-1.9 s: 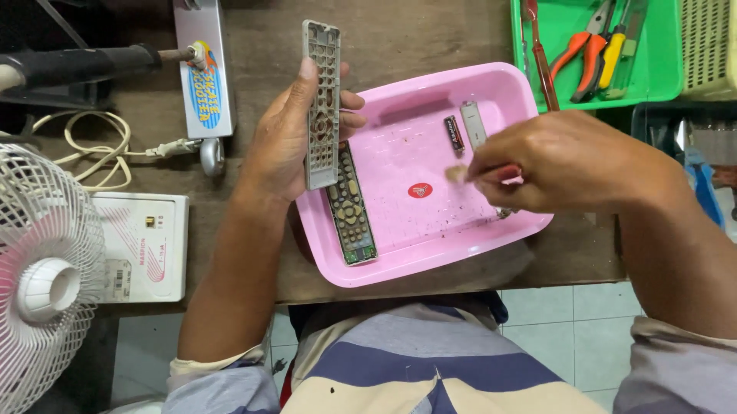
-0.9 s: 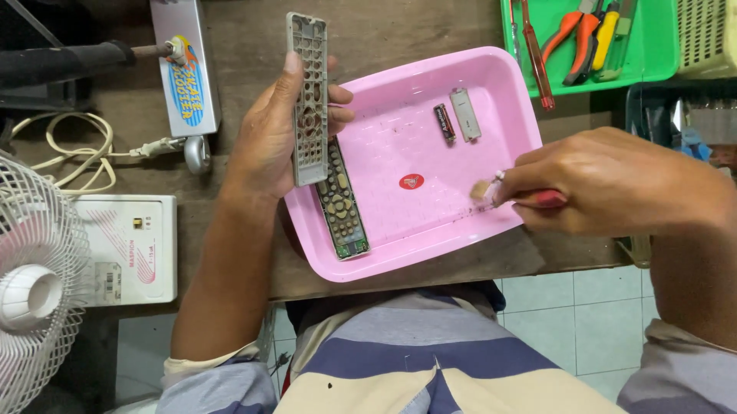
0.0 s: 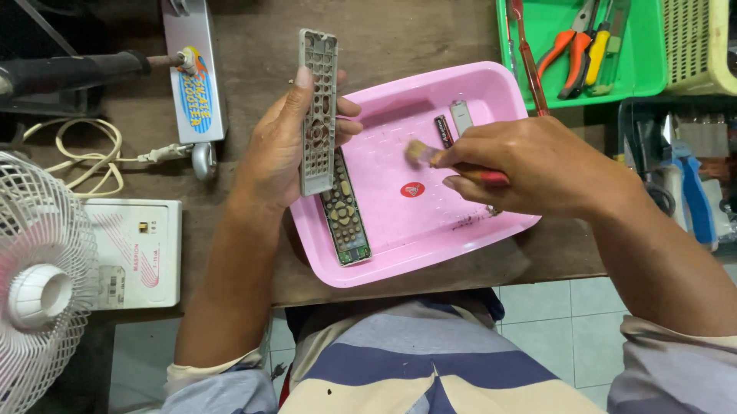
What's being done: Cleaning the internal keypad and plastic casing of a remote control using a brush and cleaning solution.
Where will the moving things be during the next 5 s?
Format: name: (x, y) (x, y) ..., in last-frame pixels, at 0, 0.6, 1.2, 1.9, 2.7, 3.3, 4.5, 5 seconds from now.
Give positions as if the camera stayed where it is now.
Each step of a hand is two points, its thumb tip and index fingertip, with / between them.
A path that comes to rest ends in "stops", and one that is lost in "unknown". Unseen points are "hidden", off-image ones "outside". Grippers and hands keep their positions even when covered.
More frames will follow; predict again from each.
grey remote control front casing: (318, 113) (325, 118) (339, 123) (347, 129) (419, 164) (458, 157) (433, 175) (435, 173)
wooden paintbrush with red tip: (458, 164) (490, 144) (509, 158) (513, 191) (527, 187) (645, 149) (518, 158) (542, 155)
left hand: (303, 74)/(343, 80) (311, 79)/(351, 85) (329, 86)/(364, 92) (337, 88)/(378, 98) (408, 115)/(453, 137) (439, 114)/(479, 117) (423, 129)/(458, 132) (425, 126)/(465, 134)
right hand: (457, 182)/(441, 167) (475, 158)/(468, 144) (503, 176)/(486, 162) (507, 208)/(502, 198) (508, 196)/(511, 193) (603, 130)/(620, 134) (462, 163)/(475, 152) (483, 158)/(496, 144)

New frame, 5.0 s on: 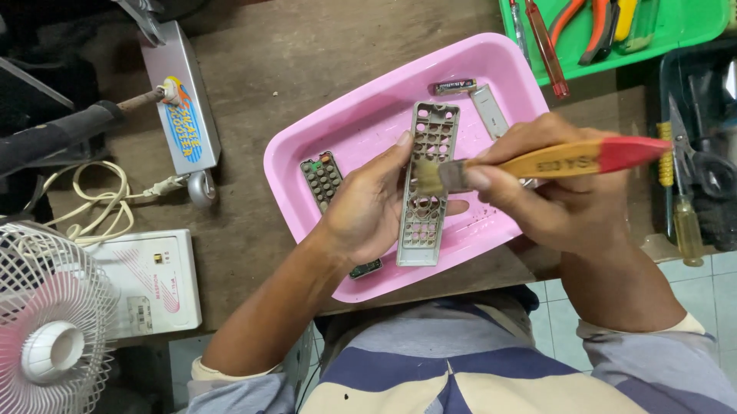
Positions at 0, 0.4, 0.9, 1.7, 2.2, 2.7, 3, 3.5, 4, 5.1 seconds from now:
grey remote control front casing: (427, 184) (426, 183) (425, 182) (427, 174) (459, 163) (478, 149) (462, 131) (357, 128) (344, 136) (351, 147)
wooden paintbrush with red tip: (539, 164) (545, 163) (499, 180) (531, 151) (552, 155) (623, 141) (617, 153) (443, 240) (527, 194) (533, 147)
left hand: (409, 135)/(458, 135) (409, 131)/(469, 145) (404, 134)/(452, 143) (405, 131)/(450, 124) (440, 112)/(480, 133) (463, 97)/(505, 111) (444, 90)/(486, 88) (329, 96)/(364, 91) (316, 100)/(352, 94) (326, 109)/(366, 106)
right hand: (469, 172)/(483, 156) (475, 166)/(494, 149) (446, 199)/(456, 181) (467, 152)/(490, 139) (489, 163)/(508, 155) (543, 149)/(555, 137) (541, 157)/(559, 145) (426, 257)/(427, 246) (501, 205)/(503, 200) (503, 147)/(513, 151)

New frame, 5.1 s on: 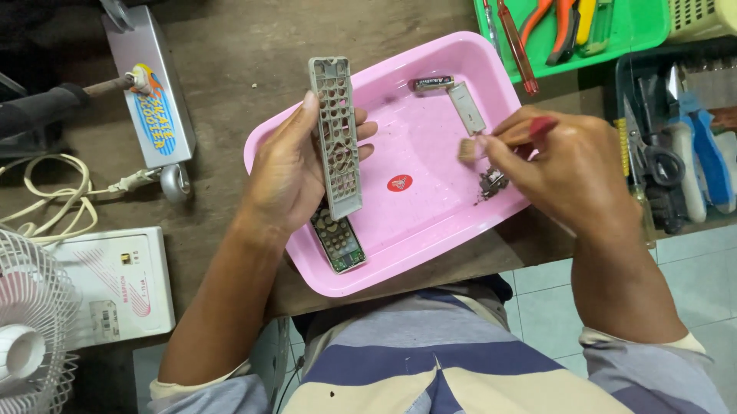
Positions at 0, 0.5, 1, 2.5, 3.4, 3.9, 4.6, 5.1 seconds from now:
grey remote control front casing: (336, 138) (391, 155) (456, 158) (469, 185) (470, 188) (475, 193) (468, 191) (472, 185)
wooden paintbrush with red tip: (509, 138) (526, 126) (527, 97) (609, 136) (580, 138) (577, 142) (612, 148) (628, 152)
left hand: (311, 98)/(351, 97) (365, 110)/(413, 113) (428, 133)/(439, 138) (437, 194)/(464, 172) (442, 193)/(463, 164) (450, 199)/(476, 172) (440, 199)/(462, 169) (444, 200)/(463, 163)
right hand: (482, 138)/(491, 142) (498, 124)/(506, 139) (498, 94)/(497, 110) (560, 147)/(568, 122) (535, 127)/(552, 115) (525, 142)/(534, 132) (555, 141)/(572, 127) (577, 134)/(592, 126)

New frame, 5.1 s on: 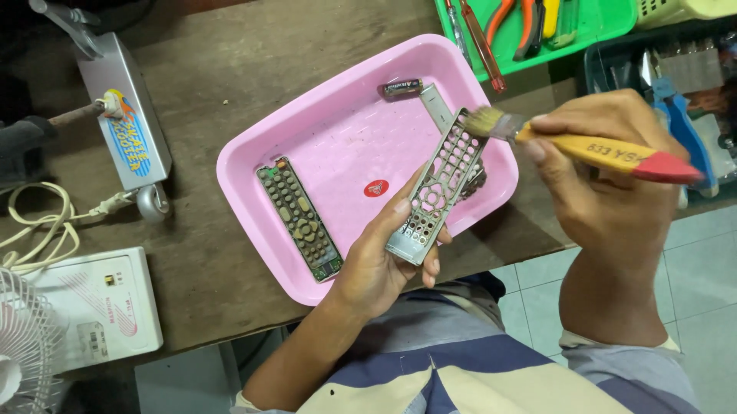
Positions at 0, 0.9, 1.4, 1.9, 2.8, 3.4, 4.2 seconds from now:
grey remote control front casing: (438, 187) (429, 171) (427, 165) (431, 163) (430, 164) (426, 170) (421, 157)
wooden paintbrush with red tip: (578, 147) (520, 181) (545, 184) (563, 158) (492, 160) (609, 96) (459, 51)
left hand: (408, 204)/(431, 165) (405, 200)/(415, 155) (402, 198)/(409, 156) (401, 194)/(416, 154) (403, 195)/(414, 154) (392, 192)/(419, 158) (370, 161)/(358, 183)
right hand: (528, 132)/(542, 122) (475, 183)/(473, 169) (495, 189)/(495, 168) (509, 150)/(520, 130) (458, 166)/(464, 137) (547, 91)/(548, 85) (443, 75)/(457, 100)

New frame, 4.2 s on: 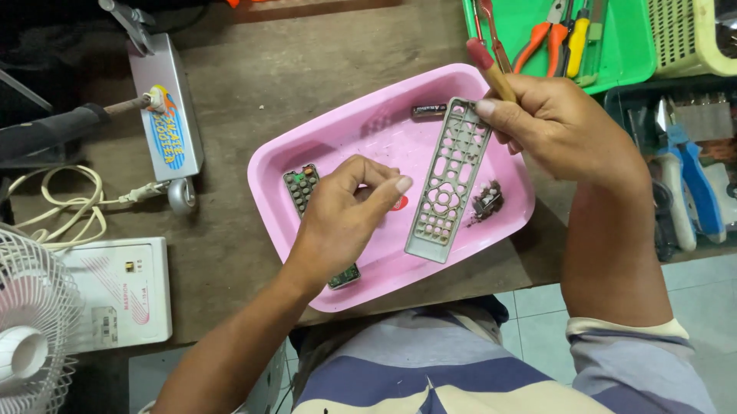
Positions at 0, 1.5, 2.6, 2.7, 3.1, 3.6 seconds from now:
grey remote control front casing: (450, 181) (406, 183) (410, 175) (406, 166) (393, 145) (314, 87)
wooden paintbrush with red tip: (497, 87) (498, 96) (546, 130) (556, 135) (531, 177) (526, 186)
pink plastic tray: (391, 187) (391, 187) (383, 163) (380, 159) (383, 165) (374, 169)
left hand: (406, 181)/(391, 200) (409, 201)/(409, 143) (389, 162)/(419, 132) (386, 155)/(414, 127) (373, 138)/(397, 117) (293, 87)/(315, 70)
right hand: (480, 107)/(491, 132) (475, 111)/(493, 125) (515, 142)/(514, 130) (532, 143)/(540, 137) (513, 183)/(523, 178) (504, 190)/(515, 199)

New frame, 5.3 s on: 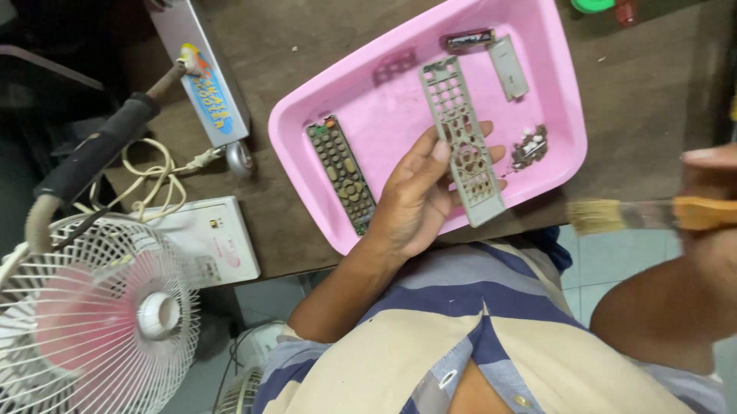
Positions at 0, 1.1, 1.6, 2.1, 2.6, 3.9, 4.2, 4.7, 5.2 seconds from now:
grey remote control front casing: (462, 141) (486, 144) (485, 145) (487, 148) (495, 154) (503, 158) stops
wooden paintbrush with red tip: (685, 213) (649, 169) (632, 142) (625, 156) (595, 148) (656, 172) (597, 188) (627, 202) (685, 180)
left hand: (445, 148)/(465, 122) (470, 143)/(499, 135) (471, 147)/(502, 135) (474, 153)/(503, 135) (477, 158)/(514, 141) (484, 161)/(521, 146) stops
right hand: (731, 224)/(695, 162) (574, 203)/(575, 157) (559, 180)/(560, 133) (551, 181)/(559, 136) (535, 160)/(546, 139) (560, 181)/(583, 147) (539, 210)/(539, 168) (551, 233)/(556, 190) (564, 200)/(594, 156)

